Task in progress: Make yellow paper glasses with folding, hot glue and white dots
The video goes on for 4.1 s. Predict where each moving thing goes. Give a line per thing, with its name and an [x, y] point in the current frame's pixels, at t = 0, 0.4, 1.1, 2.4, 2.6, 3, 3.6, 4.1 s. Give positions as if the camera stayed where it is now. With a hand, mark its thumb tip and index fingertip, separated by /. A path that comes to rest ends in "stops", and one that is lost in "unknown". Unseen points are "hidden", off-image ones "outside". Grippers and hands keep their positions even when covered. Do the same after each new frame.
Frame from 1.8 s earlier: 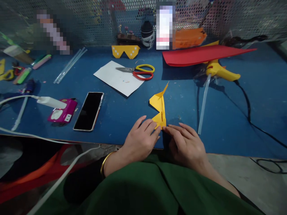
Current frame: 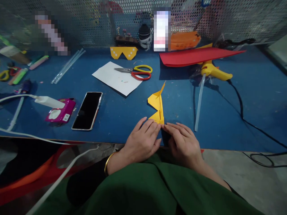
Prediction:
plain yellow paper glasses with folded arms: [158, 107] [159, 109] [156, 103] [156, 103] [156, 103] [156, 103] [168, 108] [158, 100]
left hand: [161, 137]/[162, 125] [156, 133]/[156, 124] [152, 116]/[152, 117] [143, 107]/[141, 95] [138, 107]/[137, 94] [136, 106]/[132, 92] [172, 100]/[176, 99] [156, 98]/[158, 101]
right hand: [174, 134]/[163, 127] [175, 132]/[170, 122] [175, 114]/[174, 106] [175, 106]/[173, 98] [185, 103]/[182, 95] [185, 105]/[182, 98] [173, 105]/[167, 103] [174, 91]/[169, 90]

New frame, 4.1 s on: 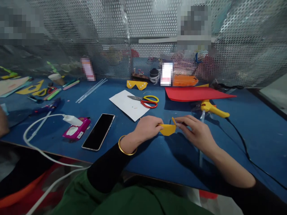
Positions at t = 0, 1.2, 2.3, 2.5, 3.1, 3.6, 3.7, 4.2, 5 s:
plain yellow paper glasses with folded arms: [165, 128] [168, 126] [164, 120] [164, 121] [160, 119] stops
yellow hot glue gun: [210, 107] [213, 106] [194, 105] [191, 108] [194, 119] [187, 123] stops
left hand: [163, 126]/[164, 130] [163, 126]/[166, 128] [167, 117]/[167, 118] [167, 119]/[168, 119] [165, 113]/[165, 113] stops
right hand: [179, 123]/[174, 121] [219, 109]/[219, 106] [178, 112]/[183, 111] [175, 114]/[181, 113] [179, 121]/[181, 120] [173, 126]/[182, 129] [174, 125]/[181, 129] [173, 126]/[181, 128] [173, 126]/[183, 128]

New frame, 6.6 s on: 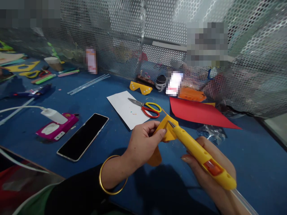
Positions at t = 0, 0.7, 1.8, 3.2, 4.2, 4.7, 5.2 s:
plain yellow paper glasses with folded arms: [162, 137] [162, 137] [162, 137] [161, 140] [146, 130] [149, 132] [149, 134]
yellow hot glue gun: [201, 155] [201, 155] [201, 155] [220, 142] [233, 140] [217, 129] [220, 139]
left hand: [169, 131]/[170, 131] [169, 131]/[170, 131] [169, 131]/[170, 130] [170, 131]/[171, 129] [158, 116]/[156, 116] [162, 120]/[159, 120] [162, 121]/[160, 121]
right hand: [179, 152]/[192, 157] [180, 152]/[192, 158] [181, 149]/[193, 159] [199, 140]/[194, 139] [223, 142]/[229, 148] [207, 132]/[218, 131] [212, 145]/[219, 141]

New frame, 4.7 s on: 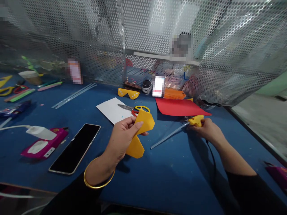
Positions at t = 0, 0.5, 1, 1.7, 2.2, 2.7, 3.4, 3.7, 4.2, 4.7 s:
plain yellow paper glasses with folded arms: [139, 133] [139, 134] [139, 135] [136, 132] [113, 124] [100, 122] [102, 124] [104, 124] [125, 129] [147, 129]
yellow hot glue gun: [196, 121] [199, 129] [198, 127] [191, 127] [190, 125] stops
small white paper dot: hidden hidden hidden hidden hidden hidden hidden hidden [147, 114] [162, 113]
left hand: [148, 121]/[146, 121] [148, 122]/[147, 121] [147, 123]/[147, 121] [145, 120]/[144, 120] [116, 110]/[115, 110] [99, 108]/[98, 110] [99, 109]/[101, 111] [102, 109]/[104, 111] [130, 116]/[131, 118] [155, 115]/[149, 110]
right hand: [190, 125]/[198, 123] [195, 135]/[200, 131] [193, 132]/[200, 128] [187, 133]/[195, 134] [187, 128]/[192, 128] [134, 118]/[133, 119] [128, 119]/[130, 123] [129, 116]/[129, 119] [146, 114]/[148, 115] [161, 114]/[161, 114]

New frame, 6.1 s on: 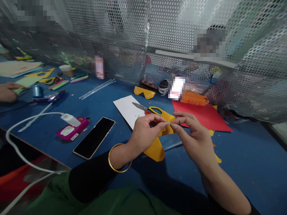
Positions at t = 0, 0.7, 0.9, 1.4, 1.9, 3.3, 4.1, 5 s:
small white paper dot: [170, 124] [173, 124] [171, 124] hidden hidden [165, 122] stops
right hand: [173, 123]/[172, 126] [176, 123]/[175, 127] [174, 123]/[174, 127] [173, 123]/[173, 126] [172, 124]/[173, 127] [169, 125]/[169, 118] stops

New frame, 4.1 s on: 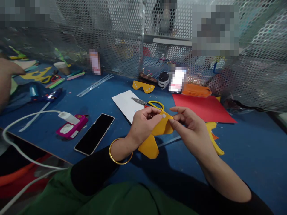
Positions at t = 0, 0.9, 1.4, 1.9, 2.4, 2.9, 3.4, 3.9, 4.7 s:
plain yellow paper glasses with folded arms: [155, 134] [155, 134] [155, 134] [154, 133] [155, 132] [155, 127] [156, 126] [155, 125] [160, 129]
yellow hot glue gun: [211, 133] [211, 133] [211, 133] [211, 133] [211, 133] [211, 133] [206, 129] [207, 128] [204, 146]
small white paper dot: [164, 116] [164, 116] [164, 116] [163, 116] [165, 113] [164, 107] [164, 107] [163, 106] [168, 110]
left hand: [165, 116]/[164, 116] [167, 117]/[164, 115] [166, 116]/[164, 115] [165, 115]/[164, 115] [165, 114]/[164, 114] [165, 117]/[164, 117] [165, 117]/[164, 117] [164, 116]/[162, 117] [169, 122]/[169, 119]
right hand: [169, 118]/[170, 111] [169, 118]/[170, 111] [169, 118]/[170, 111] [169, 118]/[170, 111] [171, 116]/[173, 109] [193, 111]/[195, 104] [206, 138]/[210, 139] [208, 137]/[213, 135] [189, 149]/[184, 142]

